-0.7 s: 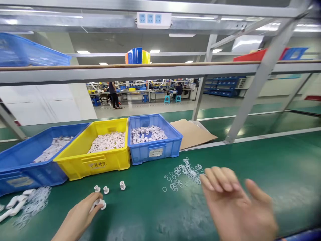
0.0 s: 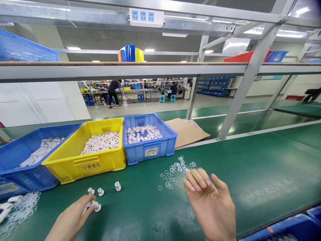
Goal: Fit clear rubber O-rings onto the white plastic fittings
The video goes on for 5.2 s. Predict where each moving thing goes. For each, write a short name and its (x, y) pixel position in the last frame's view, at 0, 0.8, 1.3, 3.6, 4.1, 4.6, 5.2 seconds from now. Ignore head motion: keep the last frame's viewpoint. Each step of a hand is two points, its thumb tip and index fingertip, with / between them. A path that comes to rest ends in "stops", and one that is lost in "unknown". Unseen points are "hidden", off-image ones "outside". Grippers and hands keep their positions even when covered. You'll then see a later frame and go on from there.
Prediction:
white plastic fitting: (90, 204) (88, 206) (86, 206) hidden hidden (149, 188) (149, 189)
clear rubber O-ring: (160, 188) (160, 188) (160, 188) (160, 191) (159, 191) (157, 187) (152, 180)
right hand: (212, 172)/(214, 187) (201, 188)/(205, 192) (192, 189)/(199, 190) (160, 192)/(161, 190) (160, 193)/(161, 189) (162, 189)/(160, 188) (154, 179)/(154, 181)

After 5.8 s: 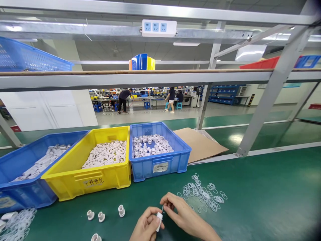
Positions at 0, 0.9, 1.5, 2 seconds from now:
white plastic fitting: (159, 220) (157, 220) (155, 215) (104, 203)
clear rubber O-ring: (164, 209) (159, 215) hidden hidden
left hand: (160, 216)/(163, 214) (161, 217)/(161, 214) (155, 211)/(154, 213) (108, 203)/(110, 202)
right hand: (165, 206)/(164, 209) (159, 210)/(162, 218) (159, 208)/(161, 217) (161, 207)/(161, 212)

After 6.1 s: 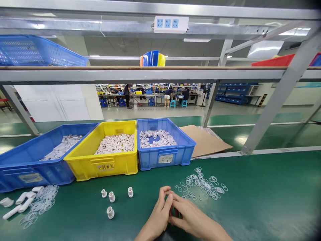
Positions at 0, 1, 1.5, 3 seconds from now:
white plastic fitting: hidden (165, 194) (170, 198) (104, 182)
right hand: (172, 220)/(167, 214) (185, 181)/(183, 184) (171, 189)/(172, 194) (172, 190)/(173, 196)

